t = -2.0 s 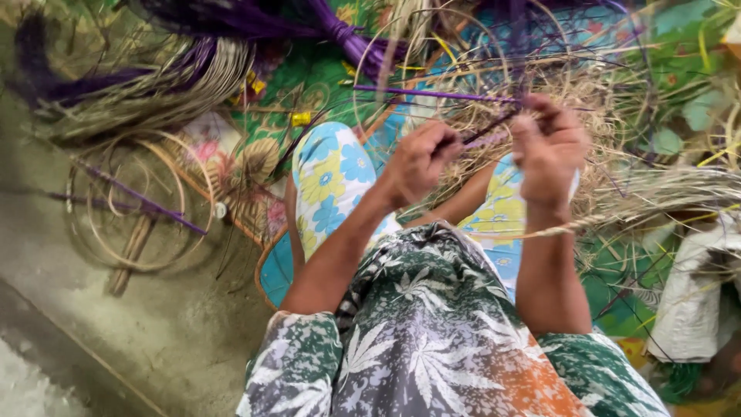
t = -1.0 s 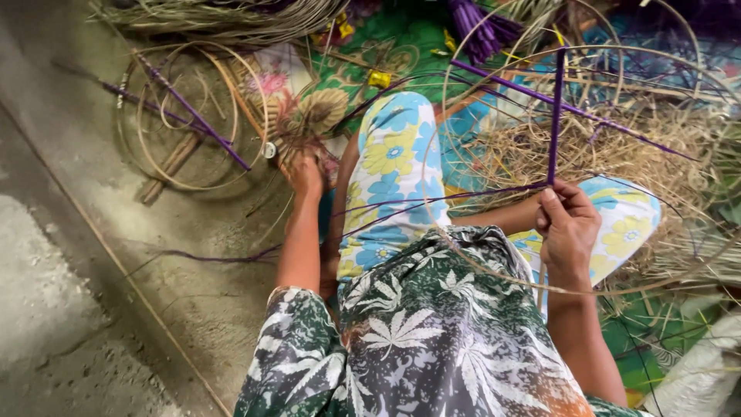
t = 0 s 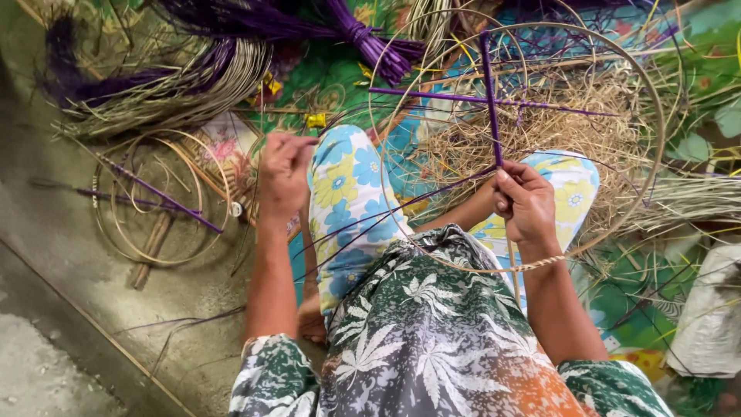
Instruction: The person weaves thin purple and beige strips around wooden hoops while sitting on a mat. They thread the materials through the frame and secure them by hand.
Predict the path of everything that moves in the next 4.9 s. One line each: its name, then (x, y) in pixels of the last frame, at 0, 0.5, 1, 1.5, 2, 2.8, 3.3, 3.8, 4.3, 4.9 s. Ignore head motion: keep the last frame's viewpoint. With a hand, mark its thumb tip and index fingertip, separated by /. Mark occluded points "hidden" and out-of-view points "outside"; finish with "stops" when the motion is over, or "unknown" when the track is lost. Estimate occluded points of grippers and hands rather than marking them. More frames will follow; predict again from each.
wooden hoop frame with purple-wrapped stick: (497, 145) (487, 137) (479, 141) (480, 141) (484, 142) (481, 142) (483, 140) (436, 133) (425, 135) (447, 186)
thin purple weaving strips: (359, 226) (360, 224) (370, 227) (371, 227) (371, 227) (372, 228) (368, 239) (464, 214) (503, 191) (479, 184)
thin beige stick: (318, 139) (471, 171) (484, 169) (485, 167) (488, 165) (486, 166) (486, 164) hidden hidden (498, 198)
left hand: (309, 147)/(317, 143) (469, 175)/(471, 170) (480, 172)/(479, 170) (478, 169)/(478, 168) (483, 168)/(482, 167) (483, 166)/(484, 167) (468, 157)/(482, 158) (502, 156)/(499, 167) (517, 167)/(512, 156) (508, 183)/(502, 176)
right hand: (501, 171)/(501, 164) (491, 167)/(491, 159) (485, 176)/(482, 166) (491, 167)/(482, 165) (496, 165)/(485, 167) (494, 162)/(483, 168) (496, 159)/(485, 166) (486, 173)/(480, 186) (486, 184)/(491, 197) (480, 200)/(493, 198)

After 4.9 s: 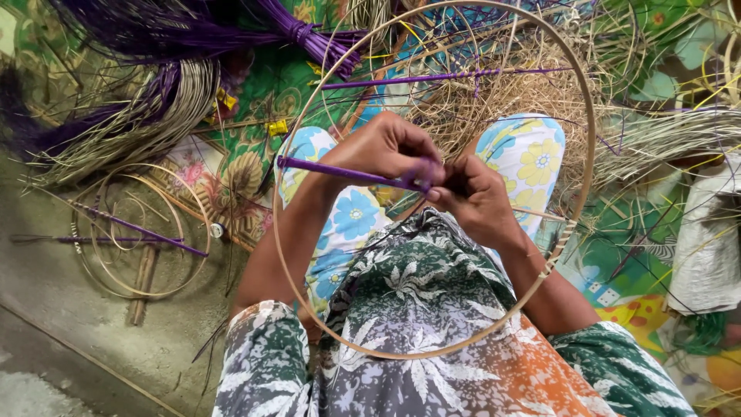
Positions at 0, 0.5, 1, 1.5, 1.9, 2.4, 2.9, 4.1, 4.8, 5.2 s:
wooden hoop frame with purple-wrapped stick: (394, 183) (474, 163) (433, 121) (440, 103) (438, 81) outside (517, 36) (431, 64) (446, 61) (415, 83)
thin purple weaving strips: (421, 176) (349, 146) (330, 159) (334, 141) (343, 128) (480, 88) (461, 113) (331, 189) (416, 155) (413, 161)
thin beige stick: (446, 185) (515, 163) (484, 119) (512, 135) (505, 108) (668, 1) (514, 48) (435, 78) (439, 82) (424, 99)
left hand: (445, 172)/(440, 165) (249, 115)/(241, 115) (445, 145)/(446, 144) (438, 121)/(433, 122) (437, 108)/(430, 115) (319, 192)/(324, 195) (294, 193)/(269, 176) (418, 92)/(421, 96) (418, 100)/(413, 87) (403, 109)/(402, 123)
right hand: (429, 191)/(442, 186) (489, 172)/(492, 168) (451, 138)/(450, 134) (452, 136)/(446, 127) (450, 108)/(440, 111) (616, 2)/(604, 26) (516, 66)/(513, 64) (440, 100)/(435, 97) (452, 94)/(447, 92) (432, 113)/(428, 110)

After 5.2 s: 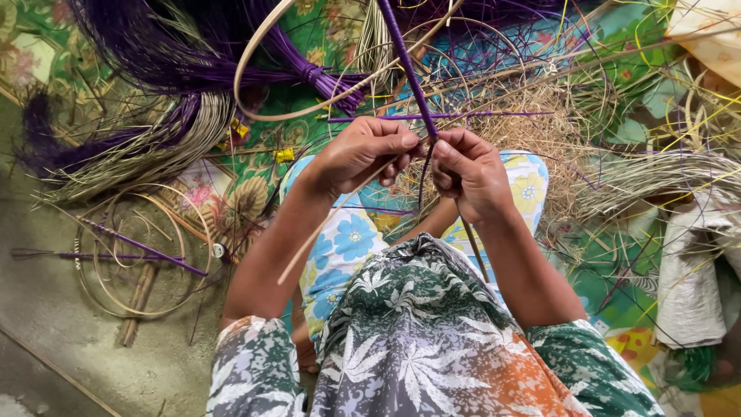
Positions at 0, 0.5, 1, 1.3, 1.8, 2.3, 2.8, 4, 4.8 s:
wooden hoop frame with purple-wrapped stick: (426, 116) (419, 120) (424, 113) (432, 103) (425, 105) (432, 98) (428, 90) (420, 71) (552, 25)
thin purple weaving strips: (421, 185) (419, 186) (411, 184) (409, 197) (326, 188) (345, 144) (342, 132) (495, 93) (360, 123)
thin beige stick: (434, 130) (431, 131) (431, 121) (437, 119) (433, 123) (439, 117) (437, 112) (423, 92) (545, 47)
left hand: (416, 138)/(414, 150) (419, 143)/(412, 149) (412, 128)/(406, 123) (427, 138)/(425, 136) (417, 132)/(424, 136) (432, 124)/(432, 118) (427, 117)/(429, 109) (426, 97)/(425, 98) (176, 198)/(140, 184)
right hand: (440, 143)/(436, 140) (432, 148)/(430, 144) (435, 138)/(431, 136) (443, 128)/(440, 127) (436, 131)/(435, 124) (441, 123)/(441, 115) (438, 113)/(441, 109) (428, 115)/(428, 94) (536, 64)/(541, 48)

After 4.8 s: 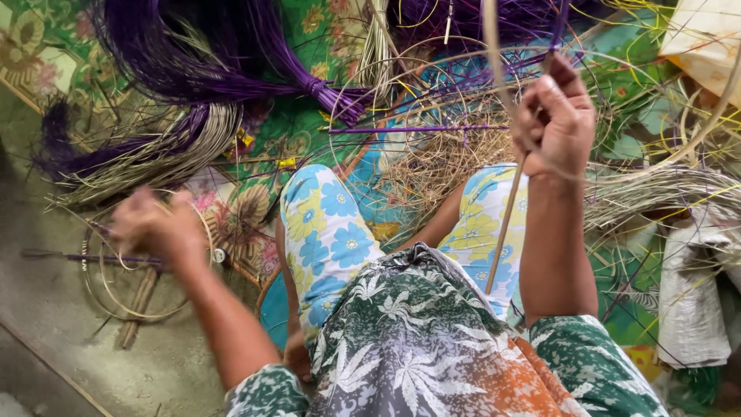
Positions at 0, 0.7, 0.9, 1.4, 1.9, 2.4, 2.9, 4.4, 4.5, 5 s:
wooden hoop frame with purple-wrapped stick: (553, 44) (458, 89) (454, 91) (447, 91) (449, 92) (442, 97) (445, 99) (529, 65) (506, 73) (474, 94)
thin purple weaving strips: (370, 133) (363, 154) (362, 154) (361, 154) (361, 152) (359, 153) (359, 153) (469, 108) (452, 115) (365, 137)
thin beige stick: (548, 64) (459, 107) (456, 109) (449, 108) (452, 110) (447, 113) (446, 112) (525, 83) (504, 89) (475, 109)
left hand: (193, 202)/(160, 188) (454, 112)/(457, 109) (450, 114)/(453, 109) (440, 115)/(439, 110) (447, 110)/(444, 102) (445, 113)/(446, 108) (441, 114)/(440, 114) (321, 202)/(307, 180) (406, 173)/(400, 148) (470, 118)/(471, 113)
right hand: (539, 80)/(543, 65) (461, 127)/(462, 110) (458, 126)/(466, 111) (459, 123)/(452, 119) (450, 124)/(454, 119) (446, 130)/(446, 123) (454, 129)/(448, 131) (518, 98)/(518, 86) (503, 109)/(500, 95) (479, 127)/(475, 113)

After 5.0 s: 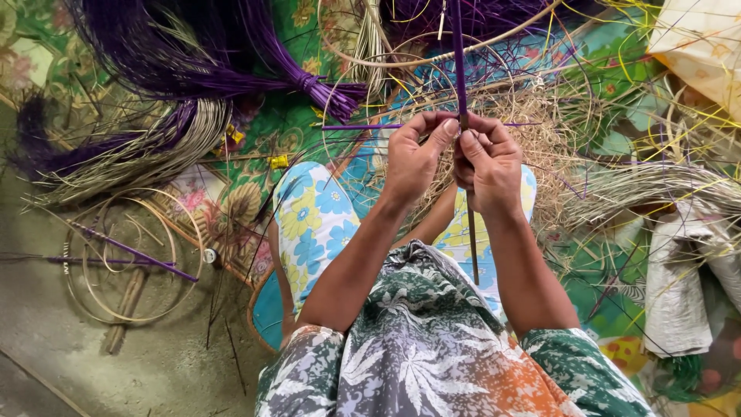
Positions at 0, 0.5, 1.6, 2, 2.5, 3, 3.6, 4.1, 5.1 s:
wooden hoop frame with purple-wrapped stick: (462, 98) (450, 94) (434, 92) (440, 98) (426, 98) (434, 97) (423, 102) (428, 110) (413, 108)
thin purple weaving strips: (353, 141) (352, 142) (350, 140) (350, 141) (346, 140) (342, 141) (334, 154) (326, 158) (268, 254)
thin beige stick: (463, 114) (454, 111) (437, 109) (442, 112) (431, 96) (435, 91) (423, 93) (428, 99) (406, 79)
left hand: (458, 123)/(459, 118) (452, 121)/(449, 119) (434, 116)/(435, 116) (433, 117)/(432, 118) (420, 117)/(427, 121) (426, 119)/(423, 123) (422, 123)/(418, 125) (421, 135)/(419, 139) (409, 128)/(405, 137)
right hand: (468, 131)/(464, 118) (453, 136)/(461, 123) (447, 130)/(437, 135) (445, 130)/(444, 129) (437, 134)/(426, 138) (436, 132)/(436, 131) (433, 140)/(426, 145) (429, 148)/(427, 146) (416, 141)/(418, 137)

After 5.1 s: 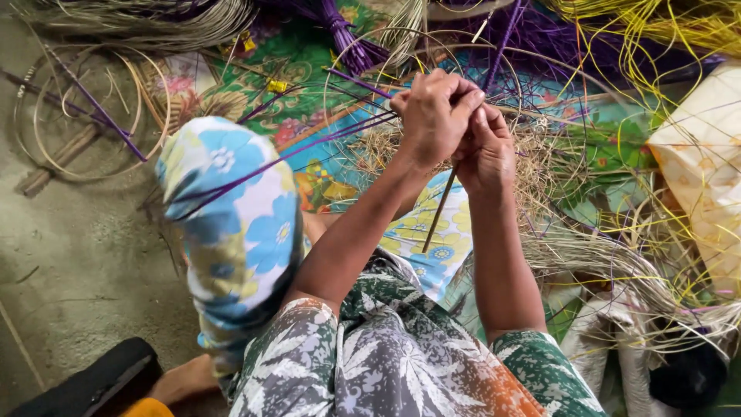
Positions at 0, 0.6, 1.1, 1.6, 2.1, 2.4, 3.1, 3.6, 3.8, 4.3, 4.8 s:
wooden hoop frame with purple-wrapped stick: (490, 79) (477, 74) (461, 43) (466, 46) (502, 57) (504, 50) (514, 99) (393, 84) (341, 71) (260, 60) (277, 65)
second hoop frame with purple-wrapped stick: (388, 95) (388, 95) (388, 95) (388, 95) (388, 95) (388, 95) (388, 95) (388, 95) (500, 85) (499, 95) (426, 138)
thin purple weaving strips: (295, 153) (280, 172) (257, 174) (266, 193) (307, 200) (296, 187) (294, 68) (290, 72) (269, 73) (280, 59) hidden
thin beige stick: (498, 49) (485, 45) hidden hidden hidden hidden (523, 76) (396, 61) (336, 45) (240, 22) (267, 43)
left hand: (479, 94)/(470, 102) (462, 92)/(460, 103) (458, 19)/(443, 50) (470, 12)/(463, 51) (500, 39)/(499, 56) (497, 44)/(494, 64) (499, 114)/(489, 113) (388, 102)/(389, 104) (336, 88)/(341, 94) (258, 82)/(268, 88) (287, 93)/(293, 97)
right hand: (476, 113)/(479, 111) (463, 108)/(477, 98) (463, 45)/(455, 57) (475, 46)/(466, 53) (508, 75)/(490, 79) (505, 84)/(494, 87) (498, 134)/(505, 123) (482, 142)/(499, 134) (483, 137)/(491, 129) (522, 167)/(522, 158) (452, 170)/(472, 159)

